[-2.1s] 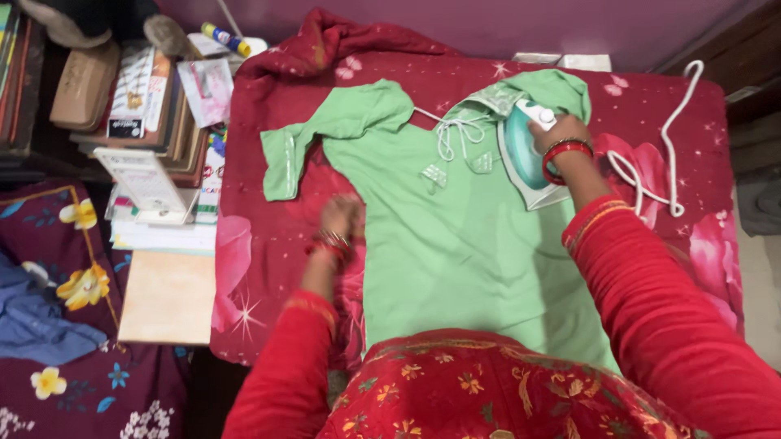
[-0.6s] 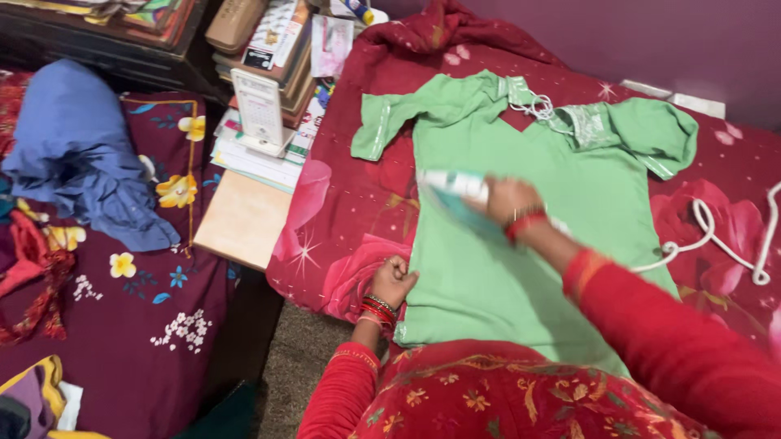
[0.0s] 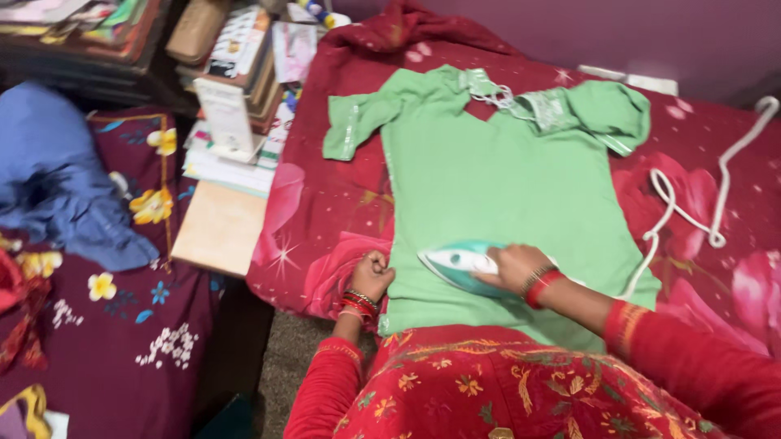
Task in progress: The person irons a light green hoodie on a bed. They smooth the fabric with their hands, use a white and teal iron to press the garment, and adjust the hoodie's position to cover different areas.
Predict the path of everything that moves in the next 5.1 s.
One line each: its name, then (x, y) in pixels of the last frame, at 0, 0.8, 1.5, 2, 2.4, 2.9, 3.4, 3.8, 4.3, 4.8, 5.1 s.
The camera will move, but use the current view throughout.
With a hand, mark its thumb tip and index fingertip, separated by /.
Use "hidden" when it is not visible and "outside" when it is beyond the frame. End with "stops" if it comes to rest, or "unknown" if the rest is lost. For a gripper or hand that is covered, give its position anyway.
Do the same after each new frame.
white and teal iron: (470, 267) (540, 254) (670, 224) (667, 239) (648, 247) (477, 235) (470, 233) (468, 238) (471, 239) (450, 182) (439, 146)
light green hoodie top: (503, 207) (506, 211) (507, 213) (526, 238) (510, 239) (518, 207) (506, 205) (515, 209) (527, 216) (522, 216) (501, 223)
left hand: (392, 270)/(383, 267) (401, 266)/(389, 260) (408, 240)/(390, 230) (457, 320)/(448, 317) (386, 218)/(384, 224) (347, 114)/(341, 121) (338, 191)/(312, 177) (396, 160)/(387, 141) (429, 126)/(424, 121) (385, 146)/(380, 149) (379, 166)/(361, 165)
right hand: (476, 269)/(493, 256) (545, 252)/(564, 244) (673, 201)/(708, 209) (669, 222)/(703, 228) (642, 219)/(665, 229) (485, 228)/(497, 231) (474, 228)/(492, 226) (472, 233)/(491, 228) (478, 234)/(489, 237) (454, 170)/(470, 169) (437, 132)/(452, 133)

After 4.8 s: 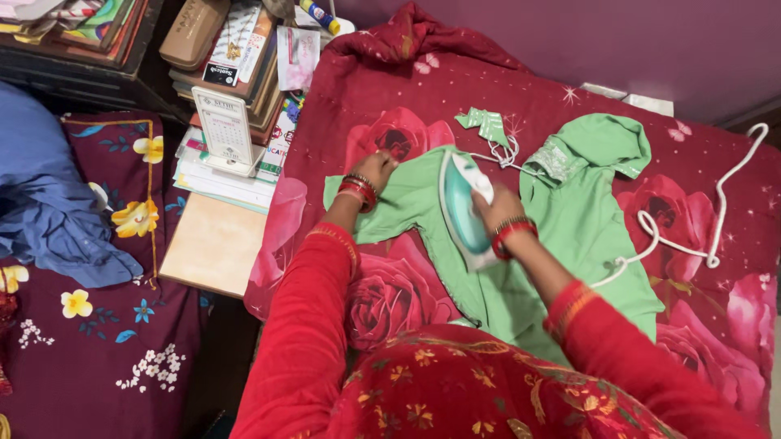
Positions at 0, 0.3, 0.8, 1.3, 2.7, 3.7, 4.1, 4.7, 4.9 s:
white and teal iron: (466, 206) (455, 167) (457, 197) (455, 226) (390, 187) (364, 187) (348, 252) (339, 268) (320, 232)
light green hoodie top: (537, 244) (516, 251) (530, 243) (535, 246) (520, 245) (487, 255) (483, 255) (490, 245) (490, 245)
left hand: (399, 163)/(392, 166) (392, 184)/(372, 182) (376, 166)/(367, 168) (344, 221)/(332, 204) (282, 248)/(283, 250) (300, 256)/(289, 243) (294, 260)/(287, 257) (284, 264)/(287, 271) (276, 260)/(282, 268)
right hand: (472, 194)/(486, 193) (455, 153)/(469, 154) (462, 188)/(478, 182) (457, 217)/(473, 210) (382, 170)/(399, 158) (357, 169)/(379, 169) (347, 238)/(363, 236) (336, 251)/(353, 246) (317, 217)/(338, 210)

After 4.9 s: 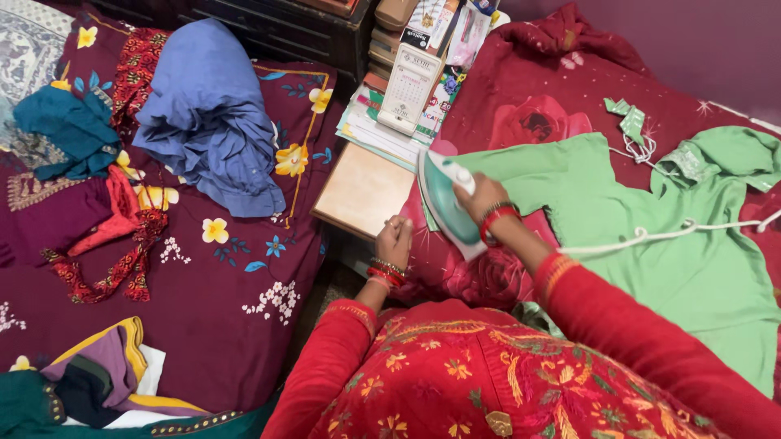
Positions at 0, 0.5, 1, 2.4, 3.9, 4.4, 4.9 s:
white and teal iron: (451, 202) (471, 247) (469, 165) (543, 167) (587, 284) (688, 360) (711, 351)
light green hoodie top: (647, 238) (647, 238) (635, 238) (648, 237) (663, 260) (701, 282) (705, 285)
left hand: (408, 221)/(410, 230) (355, 213)/(362, 218) (430, 203)/(430, 206) (464, 207)/(452, 168) (427, 201)/(395, 181) (549, 165)/(545, 159) (589, 274)/(599, 268)
right hand: (456, 187)/(471, 185) (471, 237)/(485, 233) (468, 149)/(487, 143) (551, 147)/(572, 146) (597, 269)/(609, 268) (700, 345)/(710, 359) (723, 340)/(729, 352)

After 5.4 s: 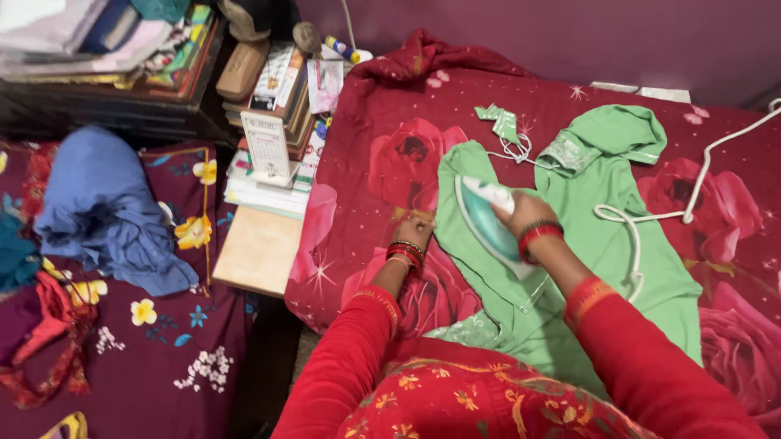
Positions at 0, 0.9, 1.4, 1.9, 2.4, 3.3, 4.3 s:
white and teal iron: (494, 223) (460, 185) (489, 272) (452, 191) (531, 300) (539, 311) (561, 301)
left hand: (433, 223)/(429, 226) (418, 223)/(417, 226) (404, 219)/(409, 229) (396, 218)/(404, 226) (440, 238)/(424, 241) stops
right hand: (493, 207)/(510, 201) (457, 171)/(475, 162) (486, 260)/(498, 246) (444, 176)/(463, 170) (535, 291)/(556, 283) (546, 305)/(566, 295) (565, 293)/(586, 289)

